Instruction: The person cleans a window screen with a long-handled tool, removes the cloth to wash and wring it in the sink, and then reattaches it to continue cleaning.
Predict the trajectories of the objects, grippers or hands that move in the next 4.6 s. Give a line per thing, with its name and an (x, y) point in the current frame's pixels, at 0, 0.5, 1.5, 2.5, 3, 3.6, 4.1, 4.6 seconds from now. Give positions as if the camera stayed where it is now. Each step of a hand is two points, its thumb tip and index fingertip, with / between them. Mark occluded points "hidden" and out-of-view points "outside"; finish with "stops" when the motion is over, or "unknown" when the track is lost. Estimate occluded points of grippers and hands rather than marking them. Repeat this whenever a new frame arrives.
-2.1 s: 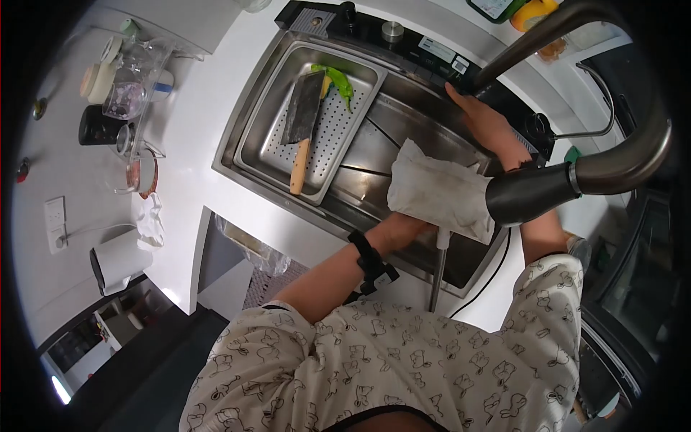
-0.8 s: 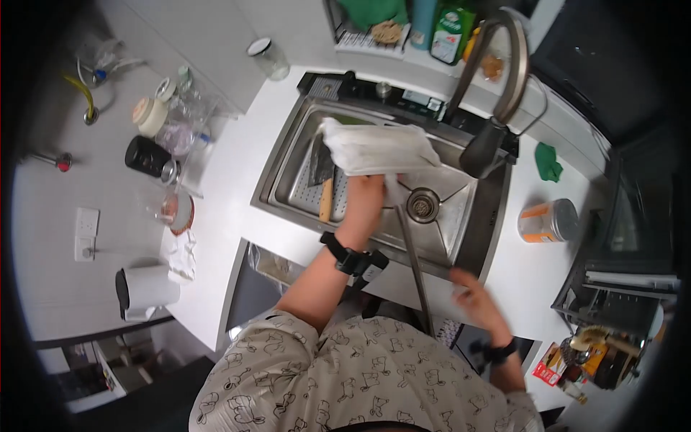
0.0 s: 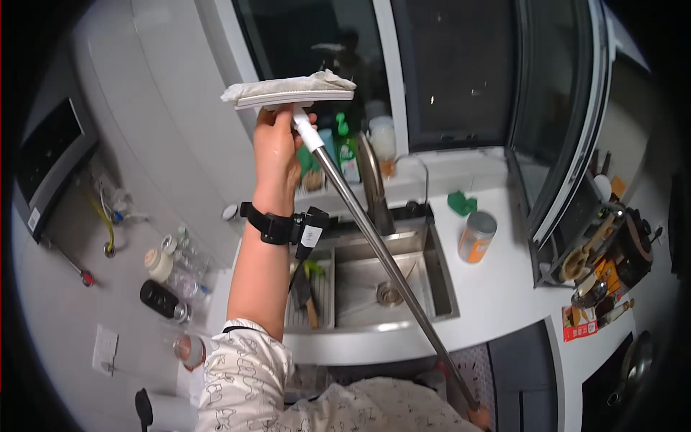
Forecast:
long-handled flat mop with white cloth: (362, 221) (492, 32) (486, 2) (457, 3) outside outside outside outside
left hand: (291, 104)/(294, 97) (507, 10)/(498, 12) (250, 111)/(257, 96) (209, 239)/(221, 225) (202, 260)/(214, 249) (193, 269)/(203, 254) (183, 282)/(192, 268) (178, 283)/(185, 274)
right hand: (465, 403)/(471, 402) (517, 316)/(520, 306) (510, 112)/(505, 101) (488, 128)/(478, 123) (483, 111)/(473, 117) (495, 76)/(499, 53) (523, 84)/(528, 66) (526, 78)/(532, 64)

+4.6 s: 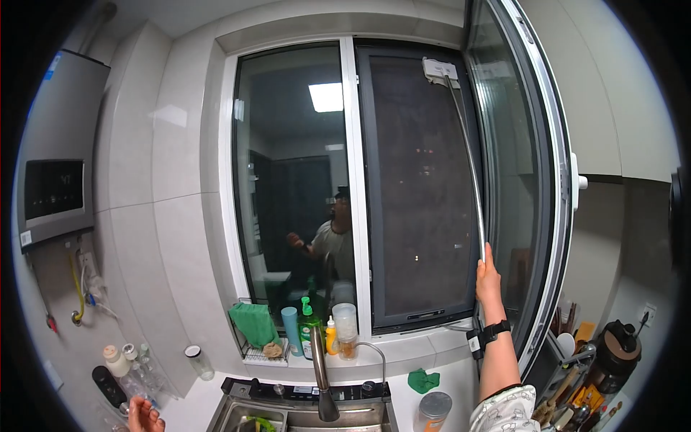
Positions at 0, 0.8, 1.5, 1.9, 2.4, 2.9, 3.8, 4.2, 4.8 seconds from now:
long-handled flat mop with white cloth: (472, 160) (413, 145) (459, 155) (472, 150) (423, 149) (416, 146) (453, 229) (456, 284) (445, 351)
left hand: (132, 402)/(139, 399) (134, 400)/(141, 398) (128, 400)/(134, 399) (136, 396)/(143, 394) (139, 397)/(146, 394) (214, 327)/(224, 317) (462, 240)/(459, 248) (467, 298)/(466, 307) (465, 380)/(465, 388)
right hand: (483, 262)/(491, 244) (441, 262)/(449, 238) (483, 252)/(489, 238) (478, 243)/(486, 231) (438, 260)/(449, 240) (448, 265)/(462, 239) (499, 380)/(509, 347) (493, 428)/(503, 398) outside

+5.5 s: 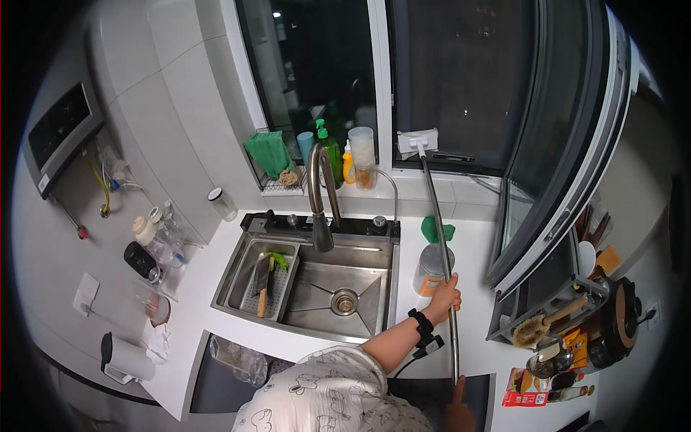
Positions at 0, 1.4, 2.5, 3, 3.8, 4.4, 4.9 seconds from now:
long-handled flat mop with white cloth: (444, 246) (461, 155) hidden outside (436, 56) outside (460, 68)
left hand: (457, 273)/(454, 283) (500, 212)/(496, 230) unknown
right hand: (451, 408)/(452, 409) (512, 391)/(521, 376) unknown

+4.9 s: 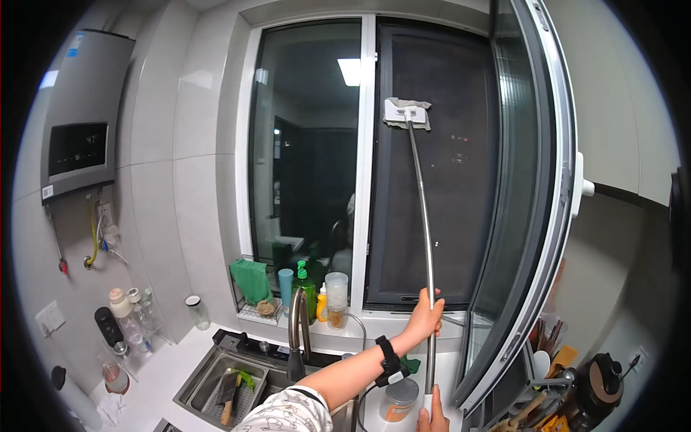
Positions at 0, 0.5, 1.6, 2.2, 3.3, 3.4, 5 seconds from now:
long-handled flat mop with white cloth: (426, 232) (430, 142) (460, 167) (448, 264) (475, 221) (470, 258) hidden
left hand: (444, 296)/(439, 289) (447, 166)/(443, 171) (468, 187)/(464, 192) (452, 327)/(446, 331) (480, 267)/(472, 269) (469, 312)/(463, 311) unknown
right hand: (424, 407)/(440, 384) (440, 287)/(450, 262) (445, 297)/(459, 276) (413, 423)/(420, 411) (446, 370)/(460, 352) (432, 409)/(445, 395) unknown

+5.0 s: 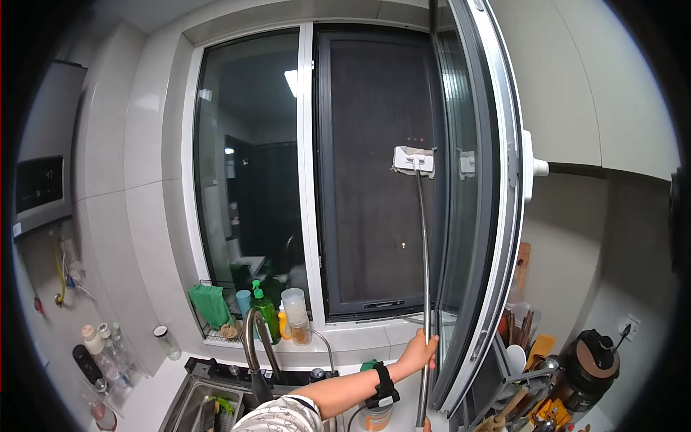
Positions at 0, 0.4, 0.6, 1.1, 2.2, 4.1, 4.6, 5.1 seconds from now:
long-handled flat mop with white cloth: hidden (426, 167) (417, 149) (365, 147) (422, 199) hidden hidden (395, 280)

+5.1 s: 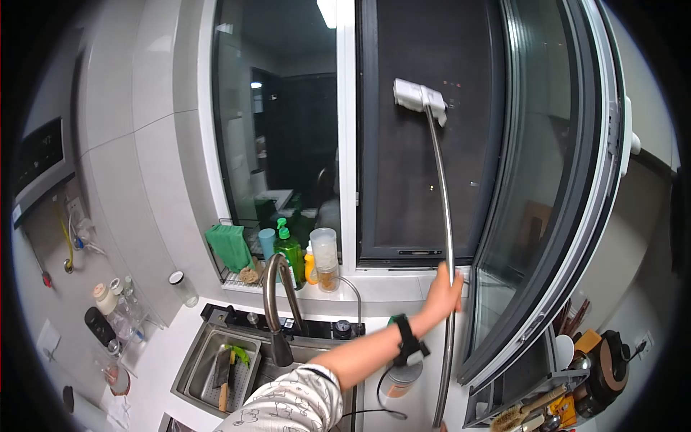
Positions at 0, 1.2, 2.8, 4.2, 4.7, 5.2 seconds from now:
long-handled flat mop with white cloth: (448, 232) (422, 231) hidden (462, 296) (483, 248) (471, 283)
left hand: (462, 273)/(455, 275) (434, 258)/(430, 267) unknown
right hand: outside/(438, 423) (403, 427)/(423, 410) unknown

